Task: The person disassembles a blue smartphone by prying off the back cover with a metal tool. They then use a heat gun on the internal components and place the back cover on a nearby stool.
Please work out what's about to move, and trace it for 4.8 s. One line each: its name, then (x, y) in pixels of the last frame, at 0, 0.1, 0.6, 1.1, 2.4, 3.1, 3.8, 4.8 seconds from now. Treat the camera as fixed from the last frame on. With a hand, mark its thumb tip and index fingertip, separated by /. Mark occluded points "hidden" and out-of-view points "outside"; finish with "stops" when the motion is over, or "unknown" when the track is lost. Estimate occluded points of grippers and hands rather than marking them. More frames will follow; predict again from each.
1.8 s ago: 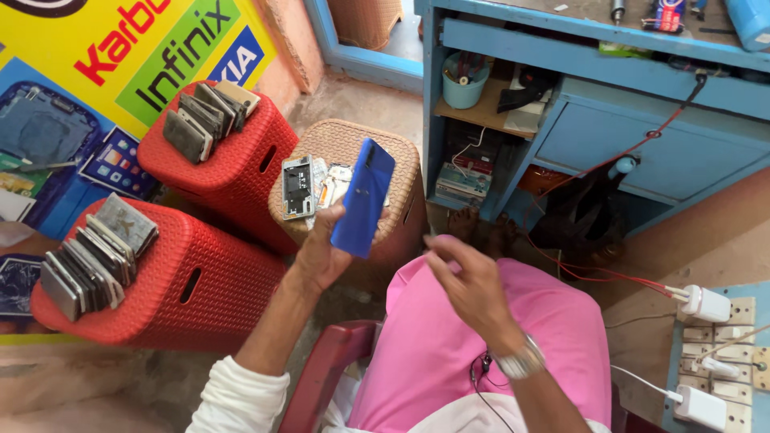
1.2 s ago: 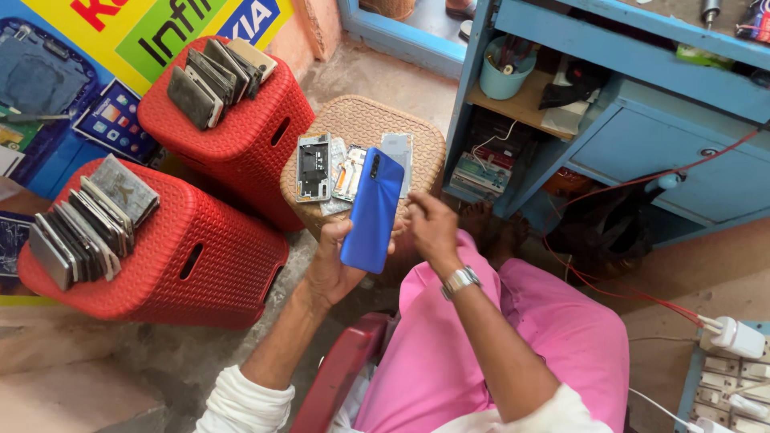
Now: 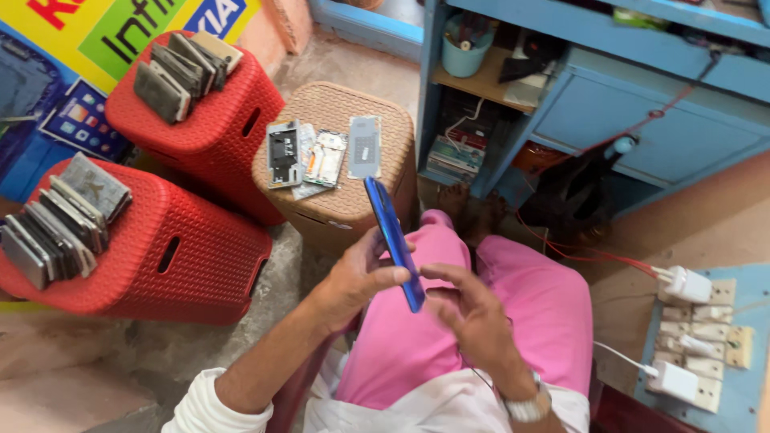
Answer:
blue smartphone: (395, 244) (413, 263) (448, 313) (454, 314) (488, 331) (462, 306) (473, 266) (485, 275)
left hand: (401, 274)/(403, 234) (421, 291)/(413, 238) (466, 327)/(463, 312) (475, 335)/(455, 301) (502, 358)/(486, 307) (425, 261)/(496, 278) (470, 237)/(494, 253) (494, 262)/(507, 276)
right hand: (436, 290)/(431, 268) (440, 329)/(445, 284) (494, 362)/(494, 333) (499, 360)/(499, 332) (500, 361)/(476, 348) (488, 379)/(487, 335) (606, 216)/(600, 209) (628, 181)/(628, 179)

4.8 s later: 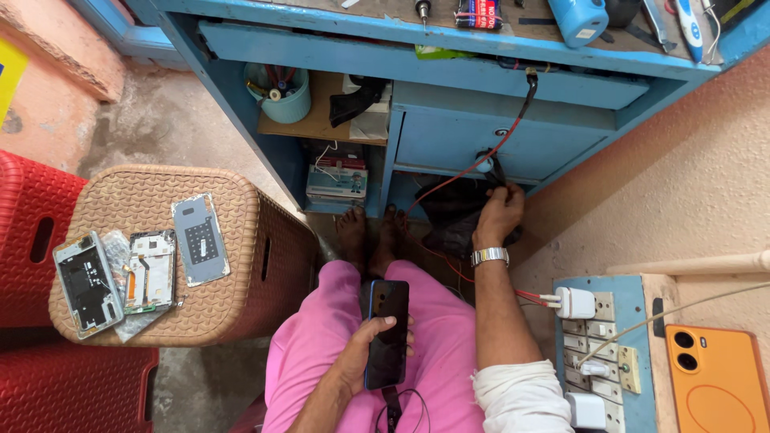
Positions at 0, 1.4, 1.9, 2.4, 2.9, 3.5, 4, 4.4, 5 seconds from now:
blue smartphone: (386, 333) (389, 333) (383, 318) (413, 313) (417, 317) (414, 315) (412, 304) (412, 305) (415, 310)
black bag: (458, 216) (446, 241) stops
grey cord with ejector pin: hidden (473, 189) (461, 244) (473, 250) (467, 245) (458, 251) (445, 245) (438, 248) (431, 260)
left hand: (390, 318)/(410, 323) (392, 324)/(411, 322) (397, 330)/(388, 283) (431, 325)/(404, 268) (432, 331)/(411, 272) (431, 326)/(402, 268) (424, 322)/(391, 263) (424, 326)/(393, 266) (409, 316)/(429, 288)
right hand: (502, 181)/(502, 177) (457, 195)/(452, 195) (444, 290)/(433, 300) (455, 297)/(455, 281) (446, 287)/(448, 272) (434, 294)/(436, 279) (434, 291)/(437, 284) (433, 291)/(433, 292) (447, 301)/(461, 280)

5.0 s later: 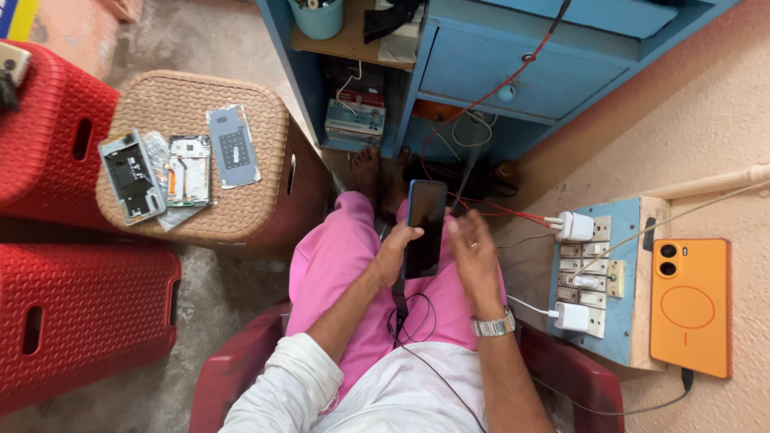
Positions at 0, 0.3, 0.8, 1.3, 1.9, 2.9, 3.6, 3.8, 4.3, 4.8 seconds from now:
blue smartphone: (425, 229) (436, 252) (436, 266) (435, 263) (432, 260) (426, 259) (420, 255) (420, 255) (426, 260) (470, 266)
small SIM tray: hidden hidden hidden hidden hidden hidden hidden hidden (367, 227) (240, 146)
left hand: (419, 232)/(439, 211) (418, 236)/(428, 224) (410, 229)/(411, 232) (408, 229)/(403, 232) (404, 223)/(407, 227) (397, 219)/(405, 225) (396, 212)/(398, 218) (391, 213)/(396, 220) (374, 214)/(382, 216) (244, 142)/(253, 145)
right hand: (454, 223)/(469, 209) (452, 243)/(438, 242) (451, 259)/(437, 256) (447, 259)/(438, 253) (445, 256)/(435, 255) (438, 257)/(432, 261) (433, 250)/(426, 250) (432, 253)/(425, 251) (441, 256)/(433, 257) (487, 260)/(479, 260)

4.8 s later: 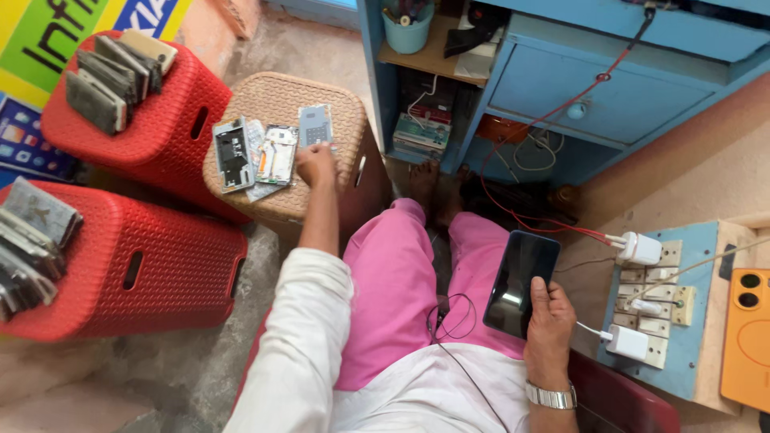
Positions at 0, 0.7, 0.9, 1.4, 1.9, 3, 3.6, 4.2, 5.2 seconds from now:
blue smartphone: (521, 284) (518, 289) (510, 285) (487, 311) (479, 301) (454, 285) (464, 287) (466, 284) (472, 282)
left hand: (323, 141)/(329, 145) (258, 98)/(265, 100) (369, 131)/(371, 126) (452, 308)/(487, 267) (462, 341)/(491, 271) (467, 292)/(473, 265) (476, 294)/(482, 269) stops
right hand: (540, 279)/(531, 279) (538, 284)/(527, 282) (522, 288)/(516, 278) (527, 299)/(497, 285) (508, 311)/(497, 284) outside outside outside outside

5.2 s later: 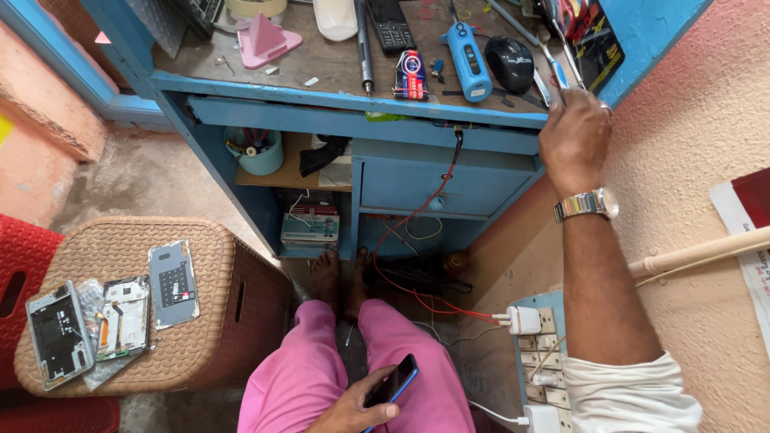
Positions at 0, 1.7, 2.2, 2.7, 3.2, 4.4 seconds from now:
translucent white plastic case: (336, 17) outside (307, 24) (303, 30) stops
right hand: (555, 106)/(571, 89) (331, 26)/outside (300, 59)/(341, 22) (427, 51)/(428, 47) (401, 44)/(415, 30) (342, 181)/(347, 168)

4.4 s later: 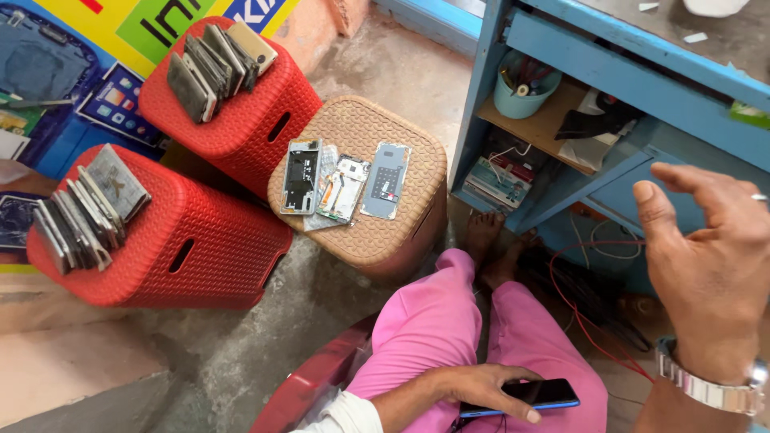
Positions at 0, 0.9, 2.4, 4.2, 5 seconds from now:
blue smartphone: (520, 398) (516, 386) (522, 386) (533, 387) (492, 352)
left hand: (531, 422)/(539, 384) (509, 407)/(531, 383) (509, 385)/(524, 364) (513, 386)/(525, 371) (492, 322)/(525, 354)
right hand: (649, 186)/(669, 174) outside (734, 70)/outside outside outside

